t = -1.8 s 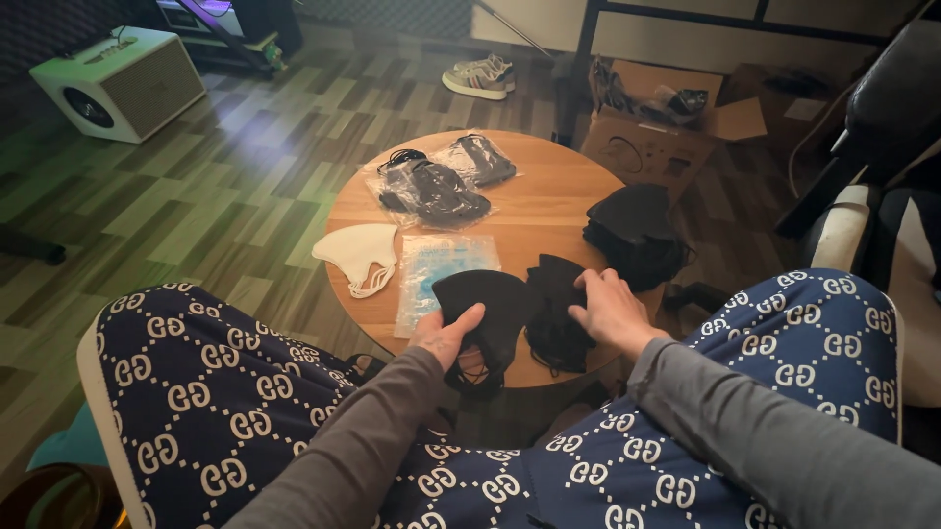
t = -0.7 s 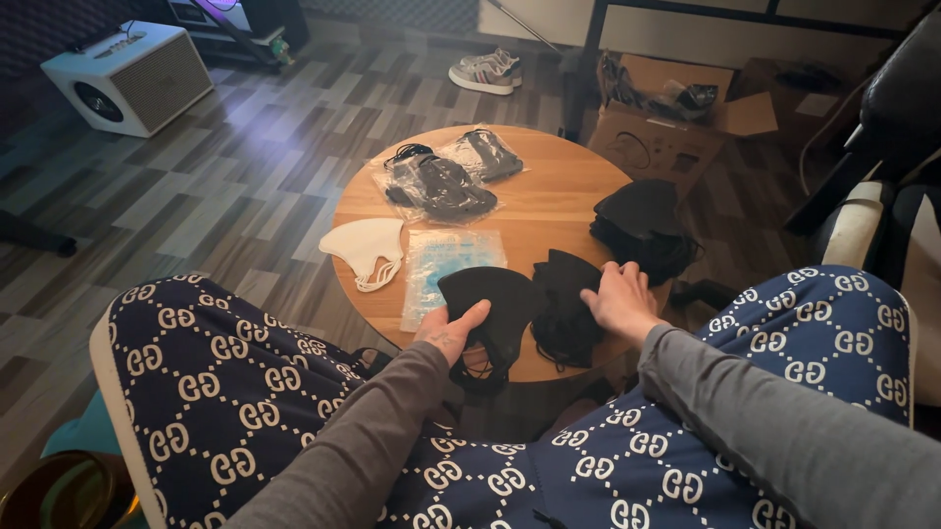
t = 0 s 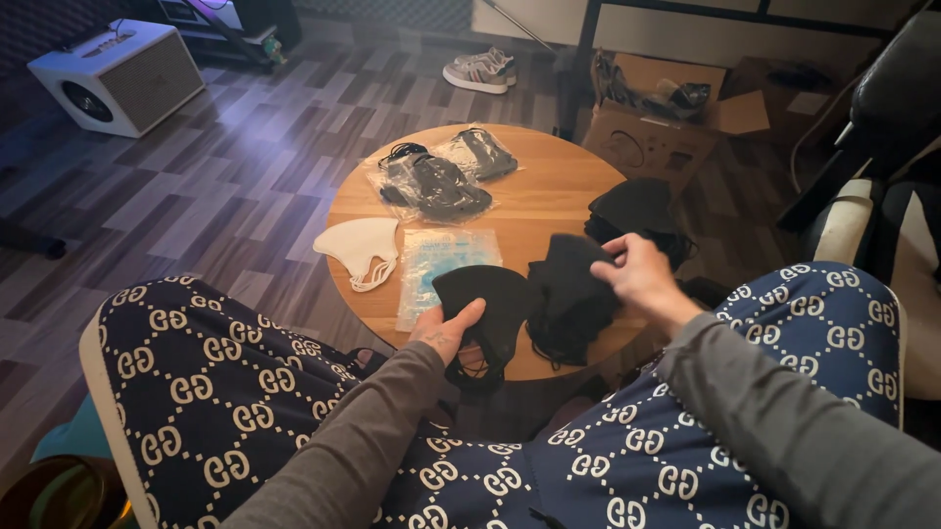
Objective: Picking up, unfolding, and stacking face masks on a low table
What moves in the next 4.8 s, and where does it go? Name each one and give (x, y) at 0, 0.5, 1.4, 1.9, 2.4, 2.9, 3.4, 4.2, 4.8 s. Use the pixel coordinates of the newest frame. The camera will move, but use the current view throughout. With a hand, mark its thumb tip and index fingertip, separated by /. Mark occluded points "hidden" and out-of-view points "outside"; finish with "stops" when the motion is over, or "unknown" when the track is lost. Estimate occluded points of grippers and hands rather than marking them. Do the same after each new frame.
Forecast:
black face mask: (579, 279) (576, 307) (511, 298) (505, 298) (498, 300) (494, 301) (498, 296) hidden hidden
left hand: (493, 304)/(475, 308) (478, 297)/(460, 305) (488, 254)/(489, 295) (459, 255)/(472, 251) (449, 254)/(465, 247) (447, 249)/(468, 245) (506, 287)/(501, 291) (484, 297)/(466, 303) (469, 295)/(457, 299)
right hand: (594, 270)/(607, 254) (601, 269)/(593, 277) (533, 284)/(541, 276) (528, 271)/(522, 280) (516, 270)/(508, 285) (509, 268)/(497, 283) (510, 261)/(502, 265) (574, 311)/(593, 272) (588, 294)/(598, 273)

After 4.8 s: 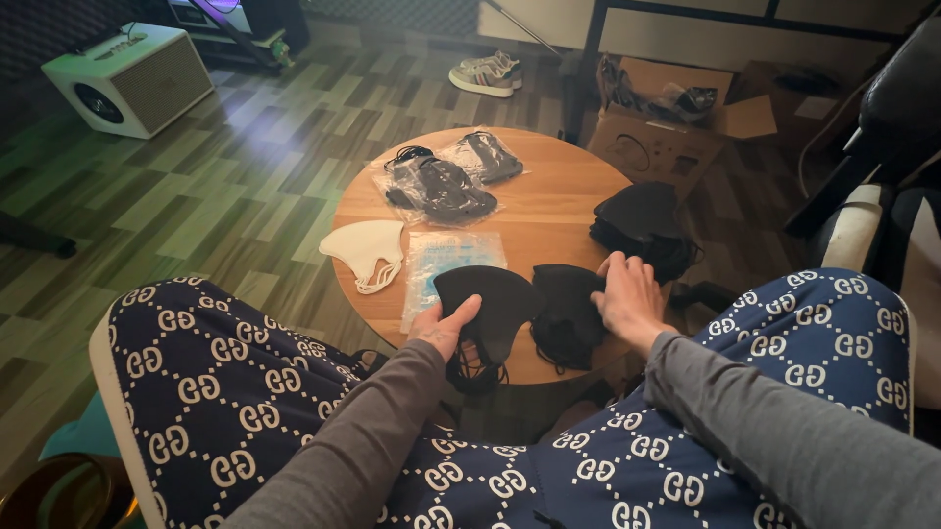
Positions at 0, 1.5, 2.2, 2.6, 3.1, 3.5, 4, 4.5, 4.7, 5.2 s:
stack of black face masks: (490, 306) (493, 321) (506, 312) (509, 306) (506, 303) (518, 311) (536, 290) (573, 289) (573, 292) (569, 297)
black face mask: (568, 298) (504, 302) (509, 306) (511, 301) (508, 300) hidden hidden hidden hidden hidden
clear plastic bag: (448, 269) (448, 269) (448, 269) (448, 269) (448, 269) (448, 269) (448, 269) (448, 269) (448, 269) (474, 276)
left hand: (475, 299)/(463, 303) (495, 296)/(486, 305) (508, 285)/(499, 296) (472, 260)/(483, 260) (464, 254)/(479, 244) (499, 277)/(496, 269) (510, 276)/(494, 273) (437, 294)/(421, 286) (440, 300)/(419, 288) (429, 298)/(404, 279)
right hand: (595, 299)/(605, 278) (522, 279)/(528, 269) (523, 281)/(530, 266) (521, 277)/(523, 293) (519, 277)/(516, 296) (520, 283)/(520, 285) (525, 269)/(538, 284) (574, 268)/(581, 277) (574, 273)/(581, 282) (567, 279)/(575, 286)

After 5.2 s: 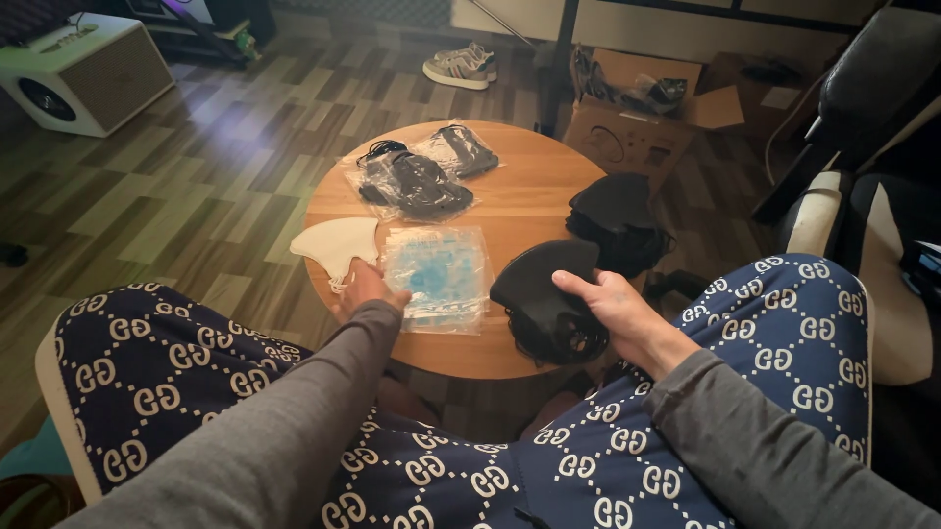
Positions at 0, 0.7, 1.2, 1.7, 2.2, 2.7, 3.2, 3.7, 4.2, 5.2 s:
stack of black face masks: (545, 291) (477, 325) (488, 302) (519, 267) (526, 278) (520, 297) (524, 276) (533, 262) (571, 214) (526, 259)
clear plastic bag: (435, 276) (433, 264) (429, 236) (463, 225) (454, 250) (455, 267) (452, 276) (456, 273) (489, 282) (505, 289)
left hand: (406, 296)/(379, 278) (416, 292)/(390, 277) (431, 252)/(418, 247) (445, 243)/(435, 220) (423, 228)/(418, 215) (426, 229)/(419, 223) (439, 217)/(429, 216) (474, 245)/(473, 244) (484, 254)/(480, 245) (508, 265)/(498, 246)
right hand: (543, 274)/(552, 280) (455, 317)/(467, 319) (473, 290)/(484, 297) (516, 240)/(523, 244) (522, 268)/(520, 257) (518, 291)/(516, 276) (526, 259)/(525, 252) (535, 240)/(543, 242) (562, 202)/(567, 191) (518, 255)/(521, 247)

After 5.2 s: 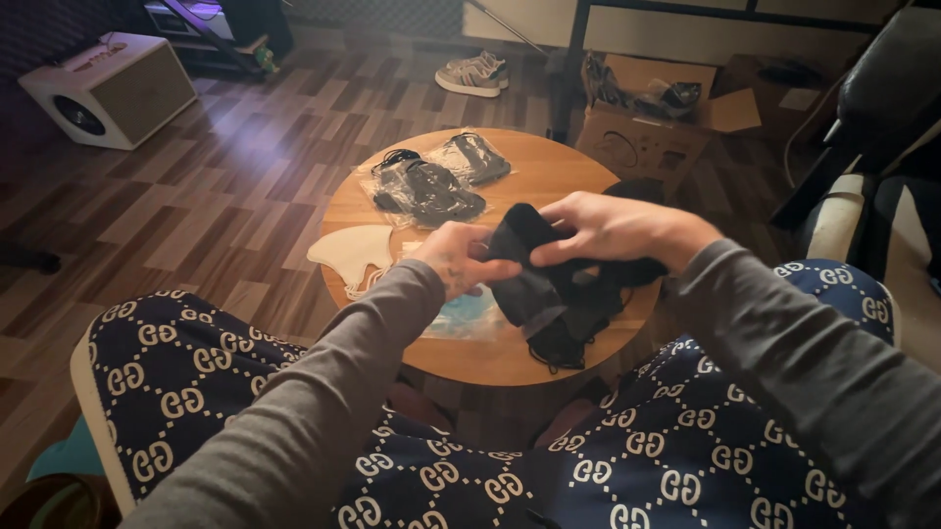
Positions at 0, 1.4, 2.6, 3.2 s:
stack of black face masks: (541, 264) (522, 280) (504, 234) (542, 231)
clear plastic bag: (522, 294) (526, 276) (504, 228) (535, 231)
left hand: (522, 271)/(513, 252) (508, 261)/(493, 259) (497, 228)/(481, 224) (515, 243)/(506, 232)
right hand: (533, 261)/(536, 252) (535, 265)/(529, 277) (534, 270)/(543, 273) (581, 237)/(591, 243)

